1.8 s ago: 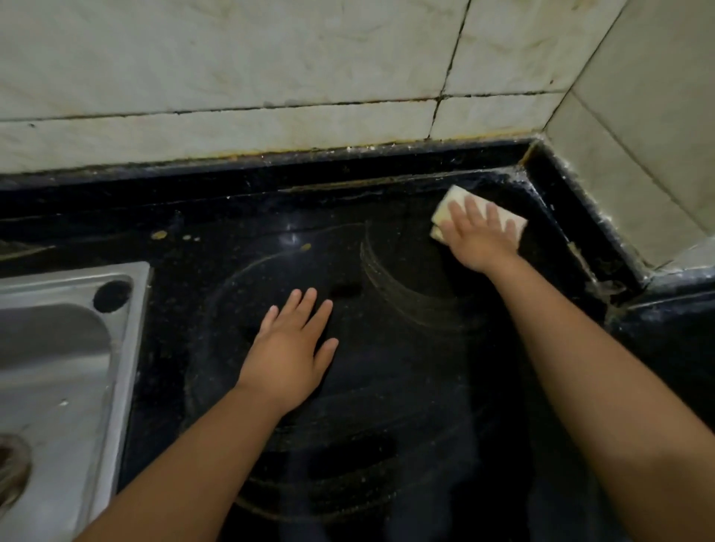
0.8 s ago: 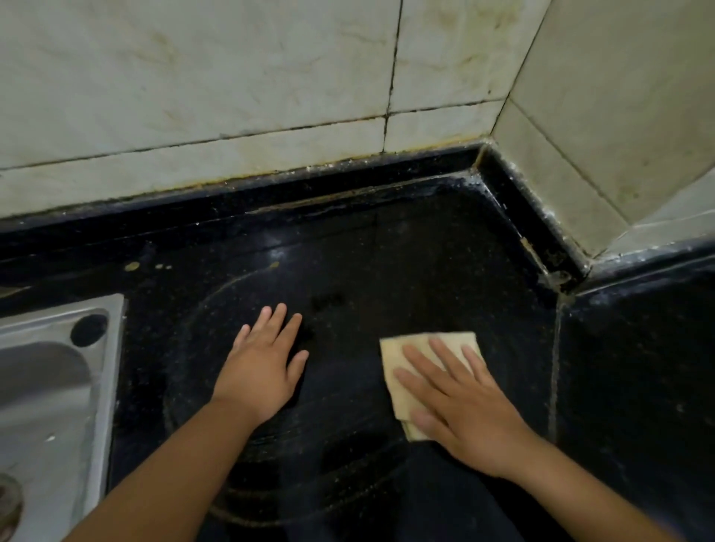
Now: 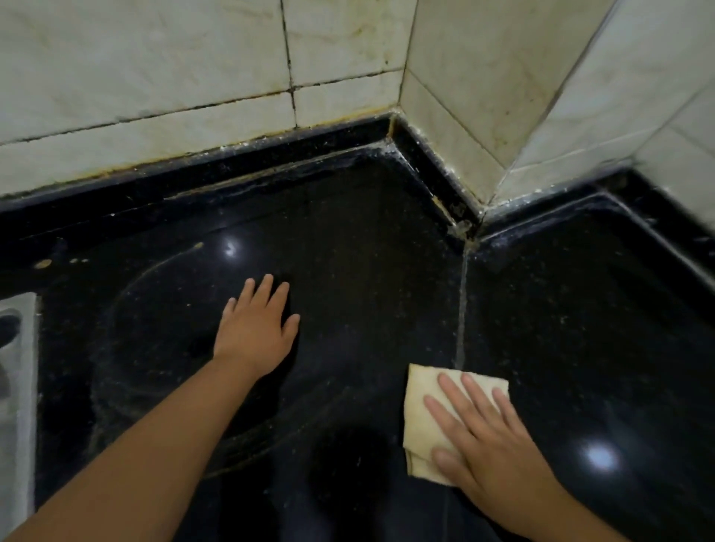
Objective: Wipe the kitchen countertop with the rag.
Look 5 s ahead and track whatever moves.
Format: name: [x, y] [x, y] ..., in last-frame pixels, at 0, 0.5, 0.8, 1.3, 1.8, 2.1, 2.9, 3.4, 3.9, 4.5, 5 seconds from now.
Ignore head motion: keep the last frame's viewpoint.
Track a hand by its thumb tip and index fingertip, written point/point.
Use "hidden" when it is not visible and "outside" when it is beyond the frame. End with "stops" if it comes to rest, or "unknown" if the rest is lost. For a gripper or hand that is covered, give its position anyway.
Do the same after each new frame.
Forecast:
folded pale yellow rag: [454, 427] [433, 347] [480, 438] [395, 497] [322, 349] [388, 531] [366, 520] outside outside outside outside
left hand: [296, 307]/[282, 272] [296, 309]/[281, 273] [296, 311]/[281, 275] [296, 310]/[282, 275] [184, 370]/[178, 328] [60, 534]/[64, 482] outside outside outside outside outside
right hand: [431, 432]/[423, 398] [395, 353]/[391, 318] [441, 437]/[434, 417] [354, 515]/[347, 475] [277, 359]/[282, 322] outside/[324, 498] [309, 519]/[335, 444] outside outside outside outside/[108, 526]

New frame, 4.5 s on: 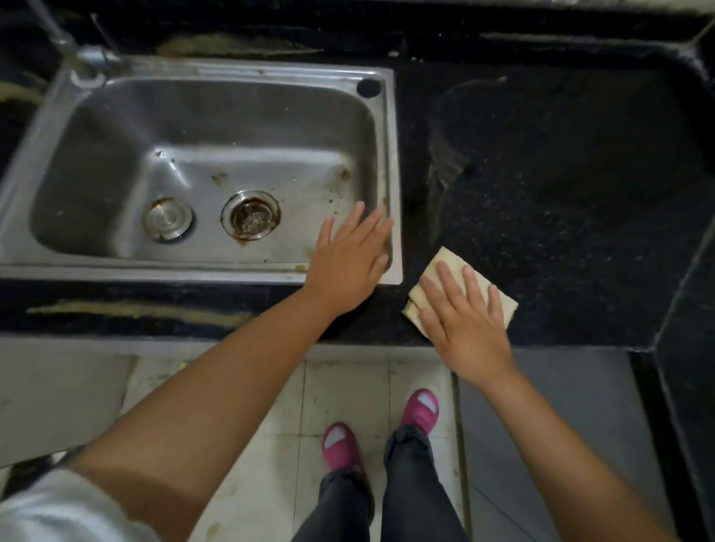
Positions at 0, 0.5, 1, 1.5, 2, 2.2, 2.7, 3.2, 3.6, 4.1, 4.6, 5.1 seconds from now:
folded pale yellow rag: [459, 300] [471, 253] [557, 286] [471, 161] [491, 133] [446, 128] [521, 262] [463, 188] [573, 217] [535, 286] [561, 90] [522, 130]
left hand: [382, 249]/[387, 207] [305, 289]/[295, 249] [305, 278]/[296, 236] [395, 198]/[373, 171] [412, 182]/[399, 153] [422, 169]/[393, 166] [399, 190]/[389, 163] [395, 194]/[389, 168] [396, 194]/[388, 168] [400, 191]/[392, 167] [418, 146]/[401, 121] [408, 115]/[391, 90]
right hand: [418, 305]/[418, 281] [436, 249]/[442, 220] [521, 277]/[527, 248] [439, 159]/[437, 144] [463, 129]/[457, 111] [419, 133]/[408, 114] [494, 267]/[470, 260] [433, 194]/[423, 174] [535, 222]/[520, 201] [512, 292]/[490, 282] [539, 71]/[546, 61] [501, 125]/[479, 135]

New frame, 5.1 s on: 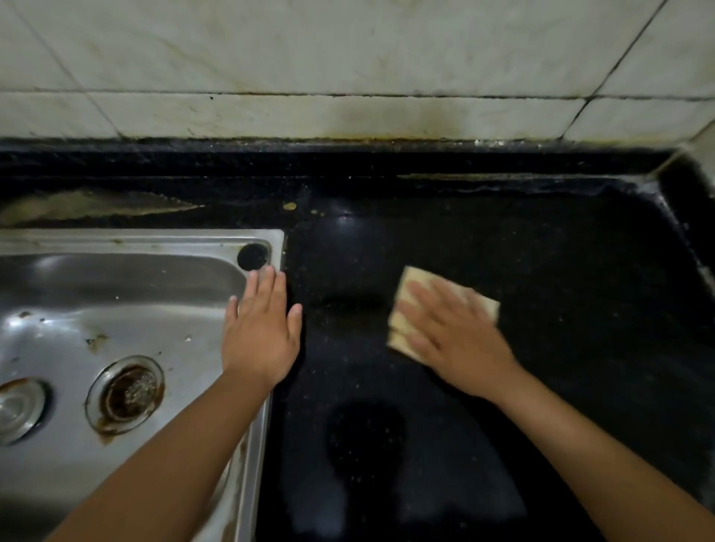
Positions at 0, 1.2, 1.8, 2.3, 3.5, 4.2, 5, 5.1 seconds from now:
folded pale yellow rag: [441, 317] [382, 242] [288, 205] [392, 227] [431, 323] [361, 431] outside outside
left hand: [292, 299]/[274, 261] [288, 302]/[269, 265] [284, 299]/[272, 283] [287, 300]/[272, 286] [288, 296]/[267, 273] [277, 293]/[268, 274] outside outside
right hand: [406, 327]/[396, 306] [354, 255]/[342, 229] [265, 206]/[251, 194] [359, 226]/[356, 201] [400, 340]/[387, 314] [337, 478]/[319, 425] outside/[290, 518] outside

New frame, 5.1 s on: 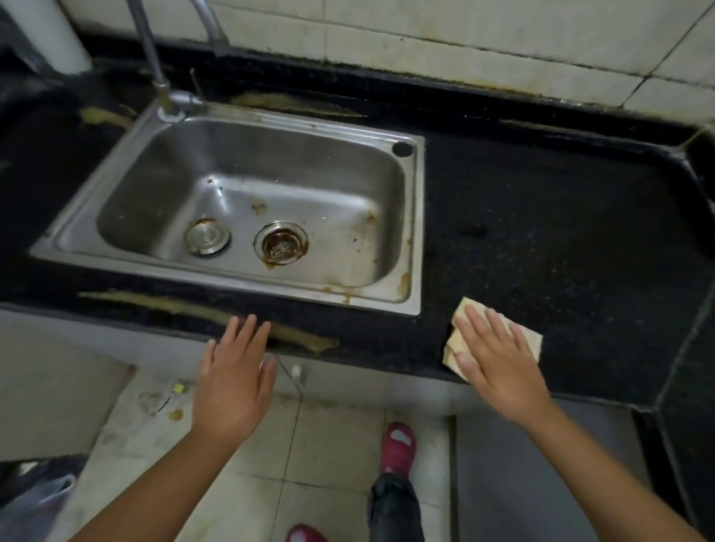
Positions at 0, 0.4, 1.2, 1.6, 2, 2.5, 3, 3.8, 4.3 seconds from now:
folded pale yellow rag: [492, 344] [386, 342] [291, 324] [198, 315] [148, 309] [89, 299] [18, 289] outside outside
left hand: [270, 354]/[258, 336] [210, 367]/[196, 347] [337, 335]/[316, 325] [224, 303]/[210, 279] [178, 295]/[147, 269] [117, 285]/[87, 264] [49, 272]/[17, 255] outside outside/[15, 242]
right hand: [454, 341]/[455, 326] [344, 328]/[363, 335] [392, 330]/[406, 301] [336, 354]/[336, 320] [255, 321]/[269, 318] [252, 325]/[275, 315] [172, 303]/[194, 288] [47, 256]/[71, 252] [30, 246]/[57, 236]

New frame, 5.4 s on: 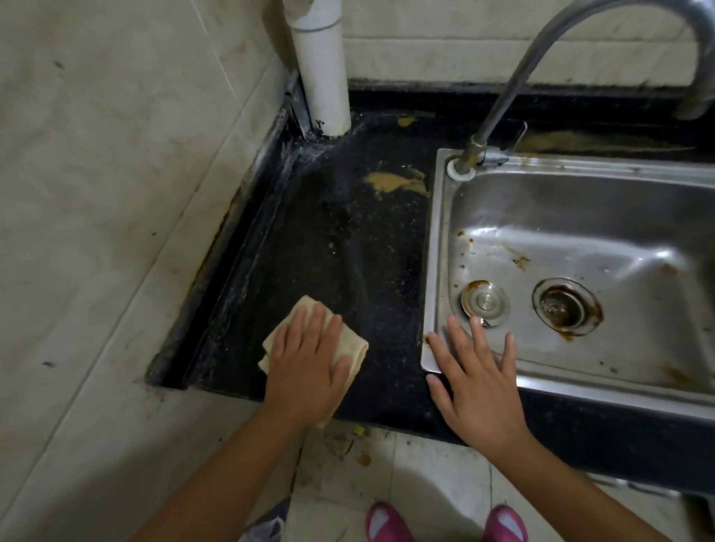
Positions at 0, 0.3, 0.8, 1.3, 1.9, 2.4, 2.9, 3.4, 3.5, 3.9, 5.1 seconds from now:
folded pale yellow rag: [313, 355] [329, 260] [340, 378] [363, 304] [264, 325] [373, 316] [364, 301] [323, 326] [365, 290] [324, 274] [347, 171]
left hand: [343, 357]/[330, 325] [357, 252]/[339, 223] [370, 368]/[349, 353] [394, 295]/[372, 260] [293, 309]/[268, 280] [394, 311]/[383, 271] [289, 380]/[274, 361] [266, 388]/[243, 393] [275, 362]/[247, 367] [285, 341]/[265, 358] [268, 347]/[232, 346]
right hand: [432, 358]/[436, 333] [430, 355]/[433, 329] [434, 356]/[442, 338] [433, 358]/[442, 334] [435, 370]/[443, 328] [450, 369]/[451, 320] [308, 315]/[315, 277] [291, 360]/[292, 350] [326, 319]/[327, 309] [297, 308]/[285, 291] [313, 173]/[321, 152]

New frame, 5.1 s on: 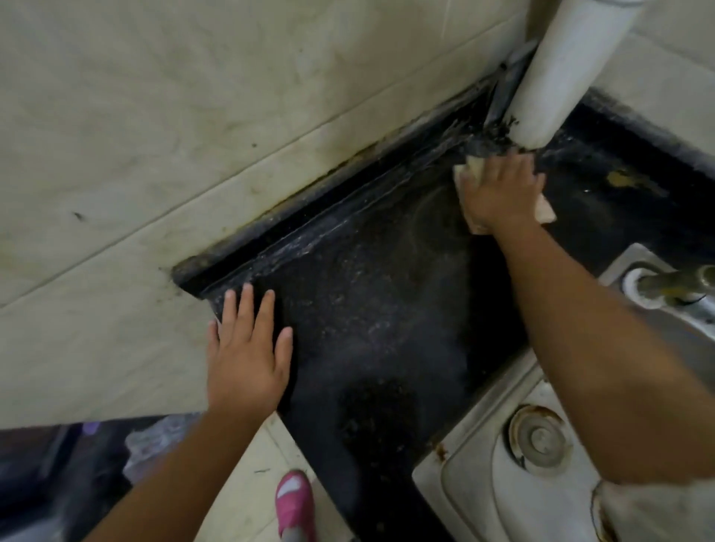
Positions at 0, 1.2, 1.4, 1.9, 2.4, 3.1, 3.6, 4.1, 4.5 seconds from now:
folded pale yellow rag: [503, 194] [497, 238] [413, 282] [501, 198] [482, 183] [593, 204] [575, 185] [636, 219] [561, 192]
left hand: [286, 326]/[263, 291] [284, 328]/[263, 303] [284, 333]/[267, 318] [368, 263]/[359, 230] [395, 263]/[375, 231] [435, 254]/[427, 224] [432, 248]/[424, 216] [447, 252]/[437, 215] [446, 260]/[435, 217]
right hand: [463, 174]/[491, 155] [449, 215]/[480, 195] [363, 289]/[378, 246] [477, 185]/[485, 158] [456, 167]/[480, 145] [582, 181]/[611, 170] [555, 163]/[588, 151] [620, 197]/[674, 202] [538, 178]/[568, 161]

